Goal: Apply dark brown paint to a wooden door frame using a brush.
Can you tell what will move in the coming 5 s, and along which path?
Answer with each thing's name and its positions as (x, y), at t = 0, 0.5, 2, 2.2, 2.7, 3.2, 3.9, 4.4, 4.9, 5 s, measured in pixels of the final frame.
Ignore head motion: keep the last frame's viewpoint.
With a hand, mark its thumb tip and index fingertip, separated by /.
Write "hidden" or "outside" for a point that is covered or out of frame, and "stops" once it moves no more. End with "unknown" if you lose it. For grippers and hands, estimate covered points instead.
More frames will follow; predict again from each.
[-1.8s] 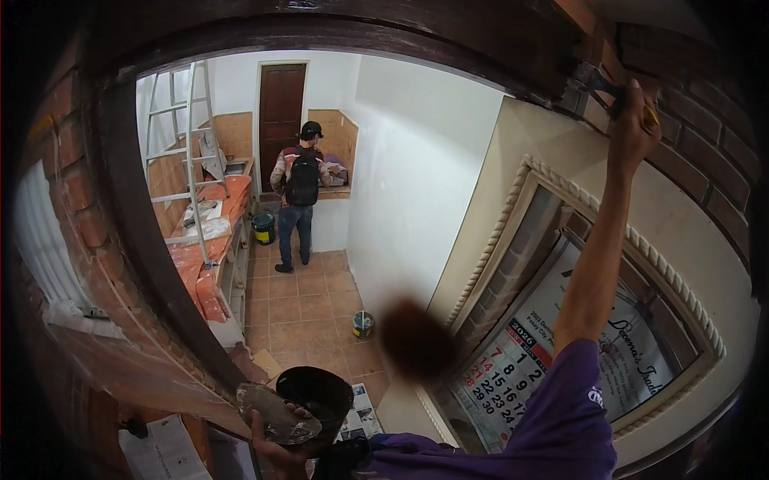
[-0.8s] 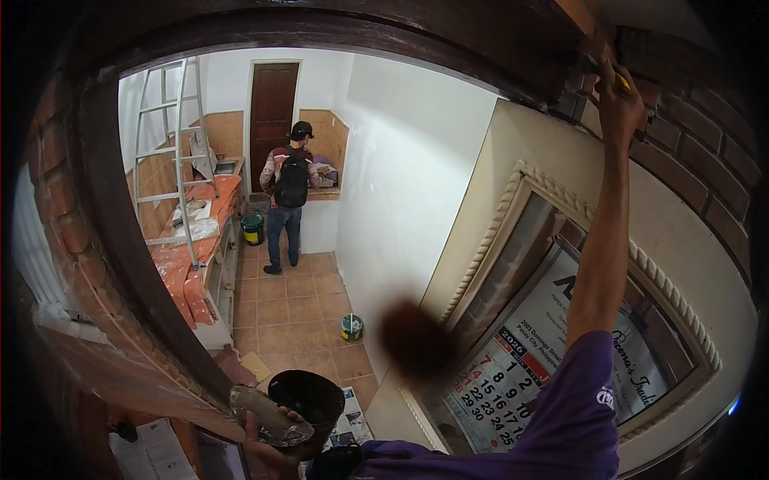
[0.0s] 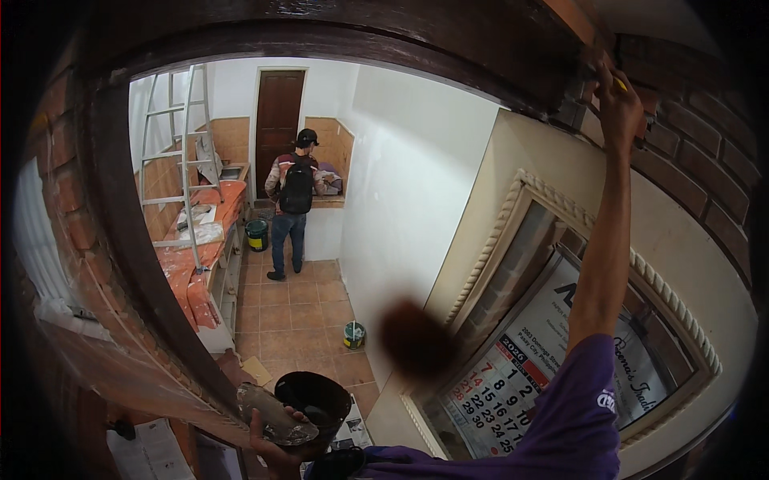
paintbrush with blue and yellow handle: (600, 73) (573, 97) (472, 221) (413, 276) (334, 395) (314, 414) (316, 413) (322, 393) (337, 382) (335, 389)
black paint container: (315, 406) (313, 409) (304, 408) (302, 410) (303, 412) (299, 418) (297, 419) (301, 421) (305, 415) (304, 412)
paint-stained metal scraper: (276, 414) (274, 417) (265, 419) (265, 429) (264, 433) (265, 439) (263, 442) (265, 445) (269, 440) (267, 436)
left hand: (252, 409)/(281, 407) (250, 414)/(279, 410) (241, 416)/(268, 409) (235, 423)/(267, 412) (241, 431)/(265, 413) (242, 438)/(266, 420) (241, 441)/(263, 423) (243, 443)/(266, 424) stops
right hand: (596, 66)/(601, 70) (575, 85)/(581, 85) (562, 218)/(526, 219) (490, 245)/(462, 258) (331, 391)/(340, 388) (310, 419)/(320, 410) (310, 417)/(319, 409) (323, 392)/(326, 388) (339, 379)/(344, 375) (337, 382)/(341, 378)

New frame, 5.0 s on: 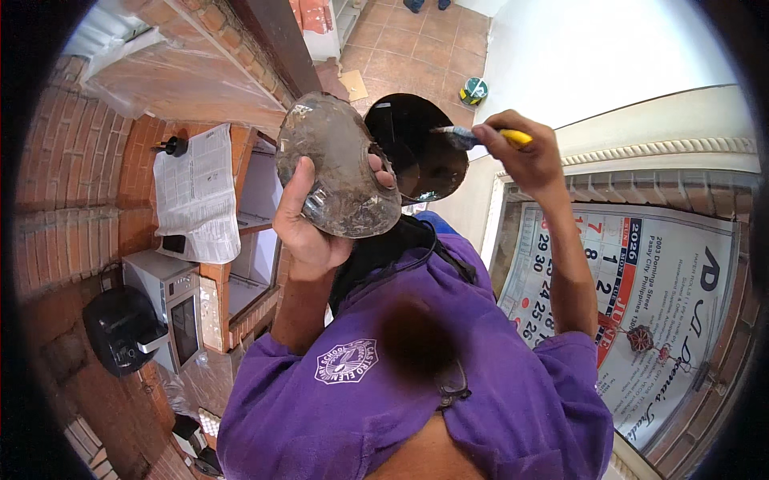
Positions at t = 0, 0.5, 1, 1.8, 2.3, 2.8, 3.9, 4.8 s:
paintbrush with blue and yellow handle: (469, 137) (638, 130) hidden hidden hidden hidden hidden hidden
black paint container: (416, 148) (402, 162) (396, 155) (400, 158) (404, 154) (406, 154) (410, 152) (412, 153)
paint-stained metal scraper: (336, 166) (330, 170) (329, 155) (334, 158) (343, 152) (346, 151) stops
left hand: (296, 160)/(352, 137) (291, 160)/(338, 144) (294, 148)/(341, 136) (300, 146)/(345, 137) (309, 138)/(352, 132) (308, 134)/(353, 129) (315, 134)/(356, 128) (317, 130)/(360, 129)
right hand: (480, 130)/(486, 128) (689, 151)/(660, 129) unknown

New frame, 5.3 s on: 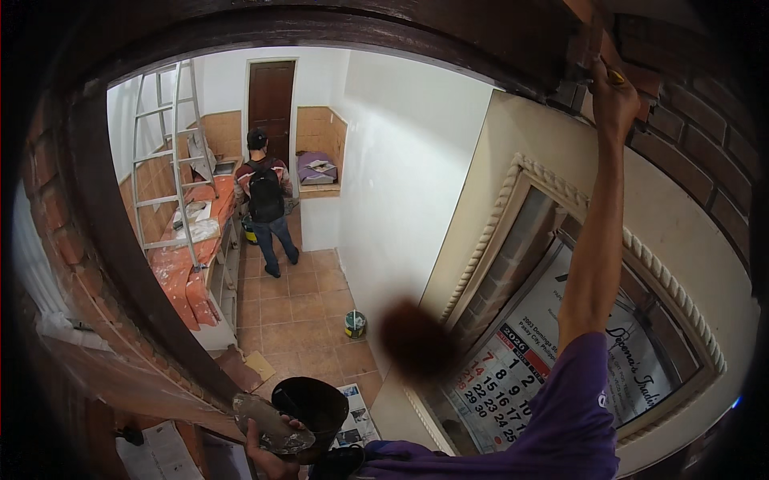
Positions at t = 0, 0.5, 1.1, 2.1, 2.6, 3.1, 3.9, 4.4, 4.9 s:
paintbrush with blue and yellow handle: (598, 71) (600, 39) (588, 13) (581, 4) outside outside outside outside outside
black paint container: (310, 412) (310, 411) (308, 413) (302, 416) (294, 417) stops
left hand: (245, 419)/(272, 410) (247, 419)/(275, 413) (250, 422)/(277, 417) (246, 426)/(271, 420) (241, 431)/(265, 424) (238, 430)/(263, 424) (243, 436)/(262, 425) stops
right hand: (597, 58)/(601, 65) (601, 33)/(606, 37) (590, 10)/(592, 6) outside outside outside outside (566, 35)/(538, 15) outside

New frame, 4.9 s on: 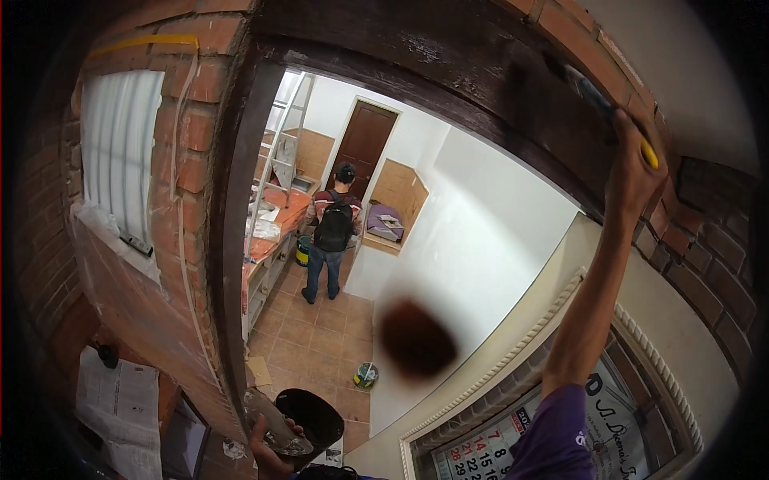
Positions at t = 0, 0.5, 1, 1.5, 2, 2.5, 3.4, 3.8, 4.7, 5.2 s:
paintbrush with blue and yellow handle: (601, 102) (571, 49) (558, 37) (616, 102) (600, 86) (590, 69) (656, 163) (606, 94) outside outside
black paint container: (310, 420) (306, 421) (305, 422) (302, 421) (305, 421) (308, 421) (318, 424) (317, 422) (289, 424) (284, 421)
paint-stained metal scraper: (278, 424) (272, 424) (272, 425) (269, 425) (272, 425) (276, 424) (284, 425) (284, 424) (263, 431) (257, 430)
right hand: (618, 113)/(616, 107) (587, 47)/(583, 46) (573, 35)/(573, 34) (635, 100)/(632, 98) (614, 82)/(611, 75) (609, 72)/(604, 66) (662, 158)/(661, 157) (629, 105)/(624, 97) outside outside

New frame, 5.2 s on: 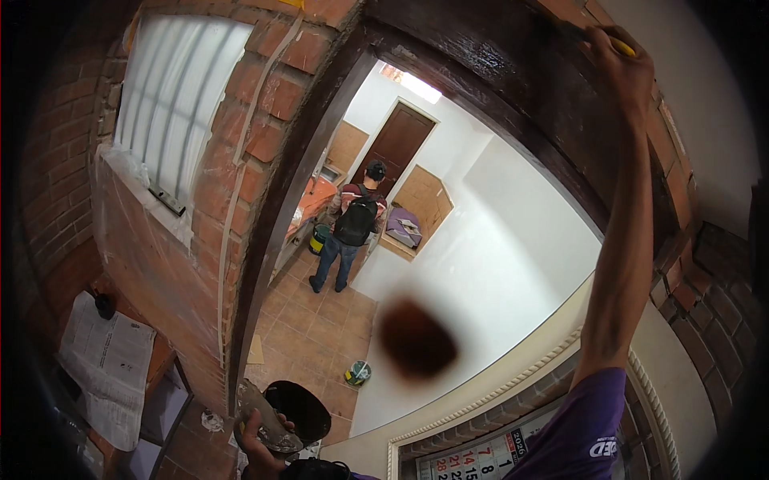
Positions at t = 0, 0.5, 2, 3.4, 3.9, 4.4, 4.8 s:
paintbrush with blue and yellow handle: (586, 37) (598, 52) (610, 63) outside (599, 6) (565, 33) outside
black paint container: (297, 413) hidden (294, 416) (285, 411) (279, 412) (286, 417) (277, 416)
paint-stained metal scraper: (267, 418) hidden (265, 419) (259, 417) (254, 417) (258, 424) (250, 424)
right hand: (597, 30)/(596, 29) (611, 48)/(608, 47) (613, 57)/(609, 57) outside (618, 51)/(615, 42) (599, 54)/(594, 52) outside

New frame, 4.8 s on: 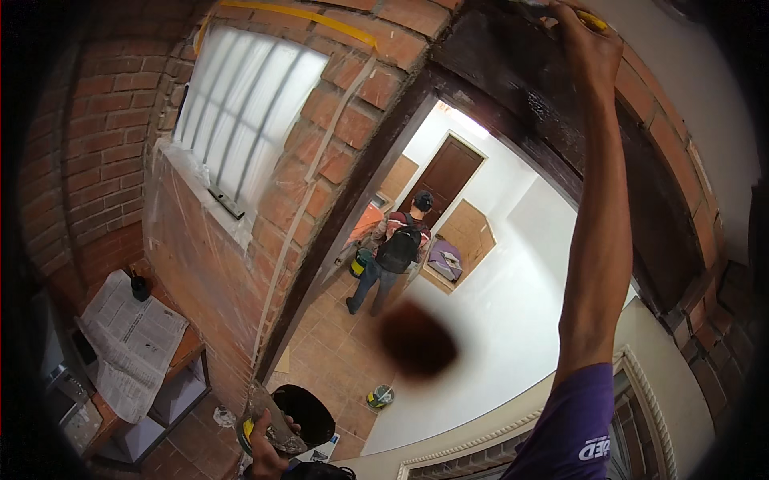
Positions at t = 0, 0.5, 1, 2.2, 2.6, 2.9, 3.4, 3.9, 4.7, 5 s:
paintbrush with blue and yellow handle: (550, 7) (572, 26) (547, 8) (553, 19) (574, 13) (557, 19) (617, 71) (541, 4) (500, 9) (498, 15)
right hand: (561, 7)/(559, 19) (577, 15)/(581, 24) (552, 7)/(554, 13) (549, 10)/(552, 17) (592, 9)/(590, 17) (564, 14)/(566, 18) (627, 64)/(627, 66) (550, 1)/(560, 18) (501, 15)/(505, 8) (498, 22)/(504, 11)

